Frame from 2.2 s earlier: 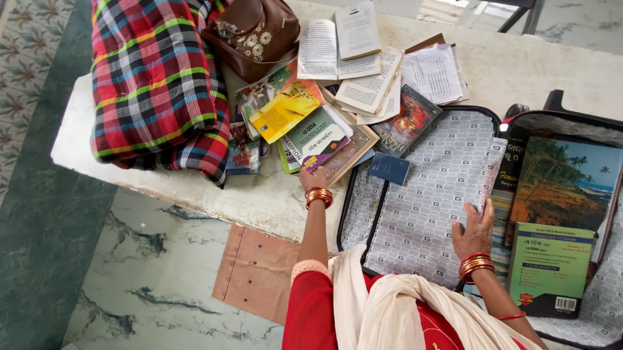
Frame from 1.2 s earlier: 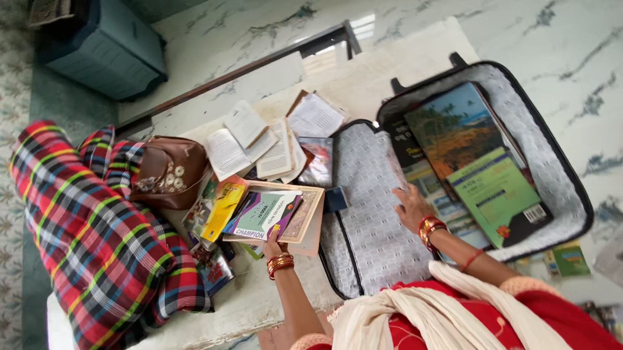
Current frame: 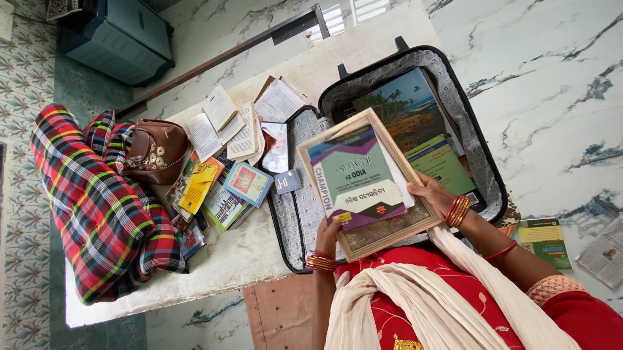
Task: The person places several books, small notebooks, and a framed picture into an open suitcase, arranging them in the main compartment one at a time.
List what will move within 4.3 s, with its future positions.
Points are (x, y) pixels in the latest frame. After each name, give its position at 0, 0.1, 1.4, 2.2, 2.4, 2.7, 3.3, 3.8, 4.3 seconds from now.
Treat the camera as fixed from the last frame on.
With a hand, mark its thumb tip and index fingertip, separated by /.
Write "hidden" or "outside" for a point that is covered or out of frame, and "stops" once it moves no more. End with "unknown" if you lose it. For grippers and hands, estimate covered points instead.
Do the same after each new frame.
green and purple Odia guide book: (356, 181) (369, 182) (323, 203) (345, 181) (364, 173) (382, 175) (379, 192) (389, 197) (394, 198)
framed horse picture: (368, 185) (381, 185) (409, 125) (371, 128) stops
left hand: (336, 219)/(341, 215) (346, 217)/(351, 219) (300, 239)/(298, 229) (319, 218)/(318, 208) (337, 210)/(337, 200) (366, 217)/(366, 209) (366, 231)/(365, 227) (367, 228)/(365, 224) (370, 226)/(367, 223)
right hand: (407, 187)/(402, 175) (420, 184)/(412, 174) (446, 151)/(445, 148) (398, 160)/(404, 142) (406, 175)/(392, 175) (420, 173)/(417, 152) (415, 195)/(426, 167) (426, 208)/(429, 177) (422, 166)/(423, 169)

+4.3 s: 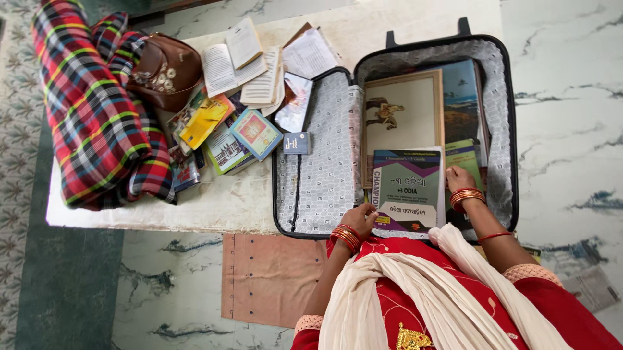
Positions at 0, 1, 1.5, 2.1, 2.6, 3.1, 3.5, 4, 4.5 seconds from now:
light blue palmistry book: (256, 133) (256, 133) (256, 133) (256, 133) (248, 127) (256, 121) (290, 138) (453, 172) (468, 192)
left hand: (375, 213)/(373, 209) (373, 210)/(372, 209) (374, 212)/(373, 210) (338, 203)/(342, 202) (263, 153)/(253, 154) (259, 134)/(262, 135) (283, 172)/(287, 165) (388, 214)/(389, 204) (386, 189)/(386, 187)
right hand: (446, 168)/(444, 171) (425, 189)/(443, 179) (424, 206)/(429, 199) (420, 205)/(426, 196) (423, 204)/(428, 197) (435, 205)/(449, 199) (413, 181)/(426, 169) (465, 176)/(470, 168) (468, 170)/(486, 147)

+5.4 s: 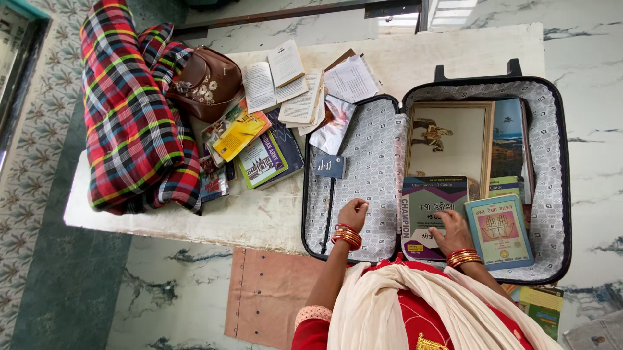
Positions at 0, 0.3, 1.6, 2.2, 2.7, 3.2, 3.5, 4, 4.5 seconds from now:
small dark blue notebook: (330, 166) (333, 166) (332, 224) (337, 218) (431, 224) (500, 167) (515, 170) stops
left hand: (367, 204)/(367, 204) (344, 180)/(337, 166) (340, 217)/(333, 211) (352, 207)/(345, 207) (440, 224)/(436, 212) (442, 225)/(443, 223) (445, 226)/(442, 224) (383, 204)/(384, 201) (348, 160)/(338, 150)
right hand: (432, 229)/(438, 213) (428, 232)/(433, 220) (419, 242)/(423, 236) (433, 243)/(434, 237) (445, 224)/(446, 209) (505, 176)/(531, 159) (490, 190)/(503, 168) (390, 215)/(391, 200) (372, 208)/(373, 196)

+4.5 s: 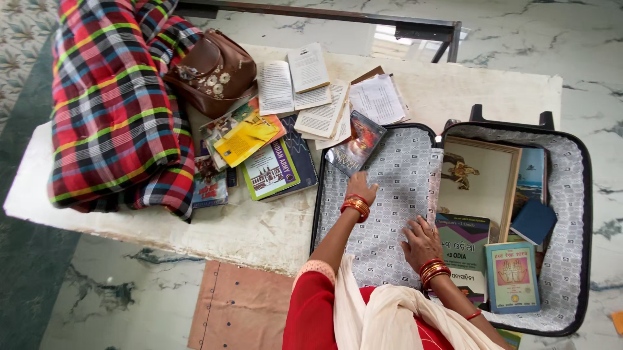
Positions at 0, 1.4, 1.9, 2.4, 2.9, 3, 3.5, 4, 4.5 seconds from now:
black DVD case with fiery cover: (356, 144) (355, 197) (454, 241) (526, 216) (543, 186) (537, 184) (539, 168) stops
left hand: (377, 186)/(366, 174) (352, 219)/(347, 211) (436, 265)/(435, 252) (476, 275)/(467, 260) (463, 286)/(461, 271) (464, 286)/(461, 273) (459, 276)/(452, 277) (463, 272)/(454, 264) (427, 280)/(424, 266)
right hand: (403, 244)/(404, 231) (406, 247)/(406, 233) (493, 262)/(469, 257) (546, 233)/(541, 226) (544, 215)/(567, 208) (529, 220)/(535, 212) (527, 219)/(535, 202) (482, 274)/(476, 265) (470, 268)/(466, 260)

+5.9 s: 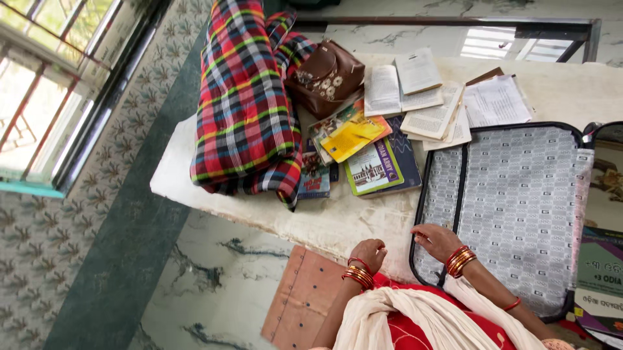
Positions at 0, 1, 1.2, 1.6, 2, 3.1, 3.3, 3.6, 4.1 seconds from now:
DVD case with blue picture cover: (314, 177) (316, 166) (316, 170) (314, 170) (322, 179) (397, 236) (394, 236) (389, 236) (402, 243)
stack of yellow and orange booklets: (350, 135) (350, 135) (350, 135) (350, 135) (350, 135) (355, 137) (355, 134) (348, 141) (355, 202)
left hand: (385, 250)/(383, 249) (341, 198)/(334, 180) (334, 208)/(329, 177) (334, 199)/(330, 175) (325, 188)/(327, 178) (345, 155)/(339, 167) (342, 154)/(335, 160) (338, 164)/(336, 159) (329, 218)/(333, 206)
right hand: (415, 237)/(412, 231) (382, 224)/(383, 219) (379, 224)/(381, 219) (378, 231)/(380, 227) (374, 227)/(381, 215) (423, 268)/(428, 264) (419, 266)/(424, 263) (415, 263)/(423, 259) (433, 267)/(435, 262)

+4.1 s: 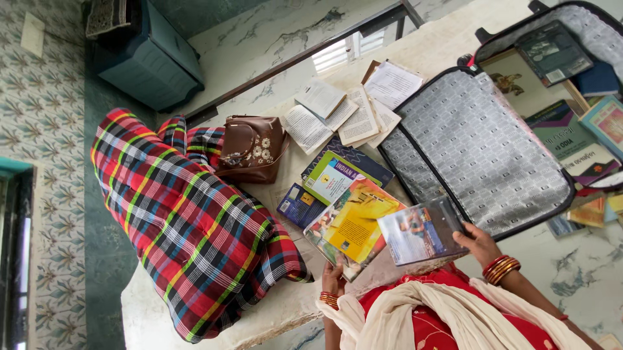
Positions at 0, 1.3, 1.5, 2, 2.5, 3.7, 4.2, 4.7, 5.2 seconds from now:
DVD case with blue picture cover: (422, 231) (576, 246) (563, 223) (545, 200) (574, 169) (559, 170) (565, 161) (571, 165) (571, 165)
stack of yellow and orange booklets: (355, 227) (610, 230) (590, 205) (561, 181) (582, 149) (554, 151) (553, 145) (567, 150) (567, 150)
left hand: (343, 257)/(336, 244) (504, 224)/(513, 218) (495, 200)/(498, 197) (503, 193)/(494, 182) (540, 177)/(523, 171) (534, 182)/(498, 165) (549, 174)/(526, 168) (473, 197)/(471, 195) (344, 202)/(329, 213)
right hand: (453, 231)/(449, 226) outside outside/(612, 241) (612, 212)/(592, 206) outside (585, 136)/(580, 106) (568, 128)/(560, 105) (540, 150)/(535, 134) (500, 176)/(499, 144)

